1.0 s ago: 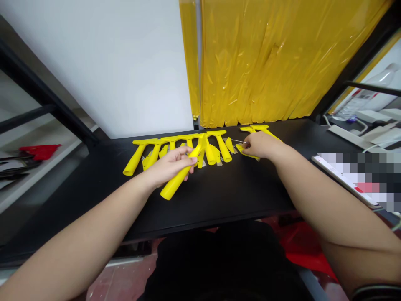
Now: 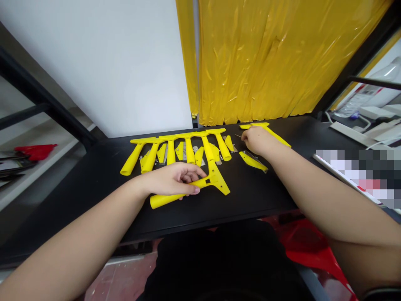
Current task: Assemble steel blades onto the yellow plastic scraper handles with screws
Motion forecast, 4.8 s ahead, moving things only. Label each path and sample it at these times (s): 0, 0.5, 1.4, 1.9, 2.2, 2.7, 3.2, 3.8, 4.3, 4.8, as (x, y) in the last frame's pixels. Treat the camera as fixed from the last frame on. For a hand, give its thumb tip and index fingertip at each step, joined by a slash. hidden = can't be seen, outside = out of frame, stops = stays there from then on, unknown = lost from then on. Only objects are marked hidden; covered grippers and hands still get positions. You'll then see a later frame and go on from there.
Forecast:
yellow plastic scraper handle: (191, 187) (192, 187) (190, 183) (189, 181) (189, 181) (188, 180) (188, 180) (188, 178) (190, 175) (194, 172)
steel scraper blade: (253, 156) (256, 162) (254, 161) (263, 166) (272, 176) (275, 189) (270, 170) (247, 154) (222, 161) (224, 161)
flat yellow clamp plate: (253, 162) (253, 162) (245, 176) stops
left hand: (201, 192)/(207, 181) (201, 193)/(206, 182) (199, 176)/(205, 176) (200, 186)/(203, 177) (201, 186)/(204, 178) (200, 186)/(203, 177) (200, 186)/(203, 178) (201, 180)/(205, 169) (203, 176)/(207, 165) (203, 176)/(206, 162)
right hand: (248, 141)/(241, 142) (250, 163)/(251, 158) (251, 164)/(251, 164) (273, 185)/(266, 172) (291, 204)/(279, 185) (297, 214)/(285, 204) (286, 184)/(277, 178) (244, 145)/(247, 146) (214, 155)/(218, 153) (218, 159)/(218, 153)

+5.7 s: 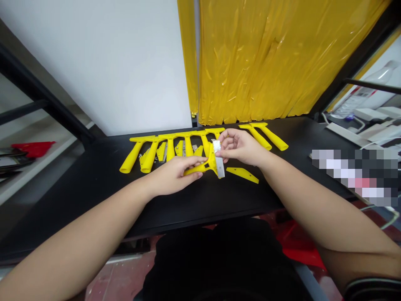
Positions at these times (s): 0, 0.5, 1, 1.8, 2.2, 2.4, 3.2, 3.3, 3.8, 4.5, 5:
steel scraper blade: (219, 160) (220, 162) (219, 162) (221, 162) (220, 162) (219, 163) (218, 162) (218, 162) (217, 163) (216, 164) (218, 171)
flat yellow clamp plate: (243, 174) (243, 174) (243, 174) (243, 174) (243, 174) (243, 174) (243, 174) (243, 174) (240, 172) (223, 152) (218, 161)
left hand: (202, 174)/(208, 162) (202, 174)/(208, 163) (201, 173)/(208, 162) (201, 173)/(208, 161) (201, 174)/(214, 164) (201, 173)/(216, 167) (200, 173)/(218, 166) (200, 173)/(218, 166) (200, 174)/(215, 168) stops
right hand: (215, 159)/(220, 144) (215, 160)/(221, 150) (212, 163)/(219, 156) (215, 164)/(220, 155) (214, 163)/(221, 155) (213, 164)/(220, 156) (260, 157)/(257, 154) (255, 162)/(254, 159) (242, 175)/(243, 171) (218, 151)/(237, 148) (214, 161)/(219, 149)

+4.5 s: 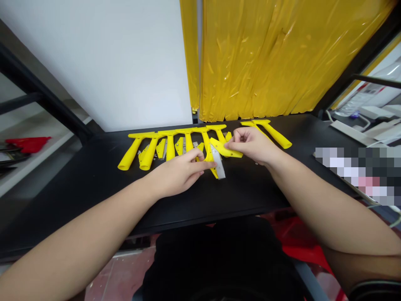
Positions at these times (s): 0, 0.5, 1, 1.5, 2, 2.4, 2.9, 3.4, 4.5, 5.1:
steel scraper blade: (218, 162) (220, 169) (222, 164) (226, 163) (224, 162) (225, 164) (226, 168) (228, 170) (222, 162) (221, 155)
flat yellow clamp plate: (226, 150) (220, 159) (217, 163) (221, 163) (220, 162) (220, 164) (221, 167) (223, 170) (218, 161) (217, 155)
small steel screw: (261, 158) (261, 158) (261, 158) (261, 158) (260, 158) (256, 158) (221, 156) (220, 159) hidden hidden
left hand: (201, 171)/(216, 166) (202, 171)/(214, 168) (203, 171)/(213, 165) (204, 172)/(216, 165) (202, 172)/(215, 166) (203, 173)/(216, 169) (204, 175)/(217, 172) (207, 177)/(219, 176) (202, 171)/(214, 168) (202, 167)/(212, 161)
right hand: (220, 148)/(240, 145) (216, 158)/(221, 147) (211, 166)/(219, 159) (228, 145)/(234, 143) (263, 162)/(260, 159) (255, 161)/(257, 160) (220, 162)/(223, 157) (217, 163)/(220, 151) (229, 169)/(231, 168) (214, 170)/(223, 151)

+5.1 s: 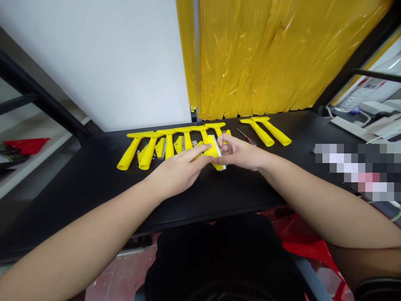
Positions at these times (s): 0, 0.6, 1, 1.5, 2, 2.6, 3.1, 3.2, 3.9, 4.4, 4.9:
yellow plastic scraper handle: (197, 161) (197, 160) (195, 164) (184, 169) (184, 169) (184, 168) (185, 170) (184, 169) (185, 171) (182, 168) (179, 164)
small red-handled screwdriver: (247, 137) (247, 137) (247, 137) (247, 137) hidden hidden hidden hidden hidden (245, 136) (240, 126)
steel scraper blade: (220, 153) (223, 152) (222, 151) (207, 131) (208, 133) (209, 134) (212, 137) (211, 137) (212, 138) (207, 135) (198, 128)
small steel screw: hidden (258, 150) (257, 152) (249, 153) (219, 150) (216, 149) (219, 152) (218, 151) (218, 152) (213, 148) (205, 139)
left hand: (201, 165)/(211, 160) (201, 167)/(214, 163) (202, 167)/(213, 162) (200, 156)/(195, 140) (200, 155)/(195, 141) (201, 157)/(196, 142) (201, 157)/(198, 144) (201, 156)/(198, 144) (202, 157)/(199, 144) (198, 155)/(194, 142) (194, 149)/(186, 135)
right hand: (213, 169)/(222, 149) (256, 141)/(258, 141) (257, 153)/(259, 153) (255, 157)/(253, 158) (218, 155)/(221, 152) (216, 153)/(220, 147) (217, 158)/(223, 144) (218, 156)/(221, 144) (218, 155)/(218, 146) (249, 140)/(250, 139) (243, 138)/(243, 137)

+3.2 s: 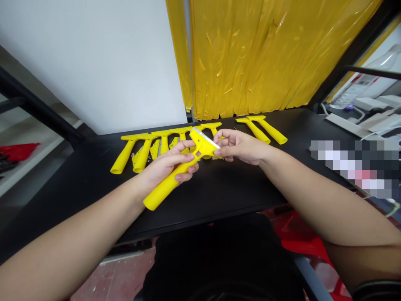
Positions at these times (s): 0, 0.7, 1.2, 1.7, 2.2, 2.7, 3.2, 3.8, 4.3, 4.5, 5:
yellow plastic scraper handle: (179, 172) (180, 174) (177, 171) (174, 167) (174, 163) (176, 165) (176, 165) (177, 165) (178, 165) (176, 163) (176, 161)
small red-handled screwdriver: hidden hidden (242, 136) (236, 126) (222, 144) (220, 139) (218, 139) (220, 136) stops
steel scraper blade: (206, 138) (207, 139) (202, 136) (193, 130) (189, 127) (189, 126) (187, 125) (189, 124) (191, 125) (186, 123) (186, 120)
small steel screw: (214, 153) (214, 154) (209, 150) (200, 141) (197, 138) (193, 137) (192, 136) (194, 135) (194, 135) (192, 133) (192, 131)
left hand: (196, 159)/(193, 146) (197, 159)/(194, 146) (193, 158)/(190, 144) (188, 151)/(181, 137) (186, 148)/(178, 136) (191, 152)/(179, 139) (190, 151)/(177, 140) (191, 151)/(177, 140) (192, 152)/(177, 141) (190, 151)/(176, 139) (191, 152)/(175, 139)
right hand: (213, 158)/(217, 145) (214, 157)/(214, 147) (246, 140)/(247, 139) (239, 138)/(239, 137) (228, 150)/(228, 148) (224, 143)/(229, 143) (218, 143)/(221, 139) (221, 133)/(226, 142) (221, 133)/(225, 143) (219, 143)/(221, 138) (218, 141)/(223, 139)

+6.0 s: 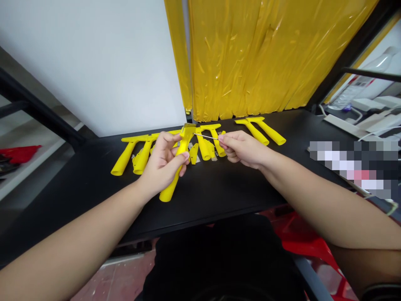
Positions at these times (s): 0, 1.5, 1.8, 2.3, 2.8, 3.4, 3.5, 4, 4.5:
yellow plastic scraper handle: (178, 164) (184, 181) (184, 182) (178, 173) (178, 174) (178, 173) (179, 172) (178, 164) (179, 164)
small red-handled screwdriver: (219, 140) (217, 148) (216, 147) (222, 142) (218, 144) (215, 137) (216, 137) (218, 138) (218, 139)
steel scraper blade: (190, 125) (218, 159) (219, 160) (203, 143) (200, 142) (196, 136) (194, 132) (188, 126) (189, 127)
left hand: (191, 155)/(176, 144) (202, 168)/(202, 158) (203, 171)/(204, 160) (195, 158)/(190, 148) (195, 158)/(188, 145) (196, 156)/(186, 143) (196, 157)/(184, 141) (192, 155)/(182, 137) (189, 155)/(183, 137)
right hand: (213, 135)/(229, 148) (209, 158)/(210, 154) (206, 160)/(211, 154) (217, 151)/(222, 145) (216, 148)/(218, 148) (218, 141)/(215, 143) (219, 139)/(215, 140) (217, 135)/(222, 145) (216, 135)/(221, 145)

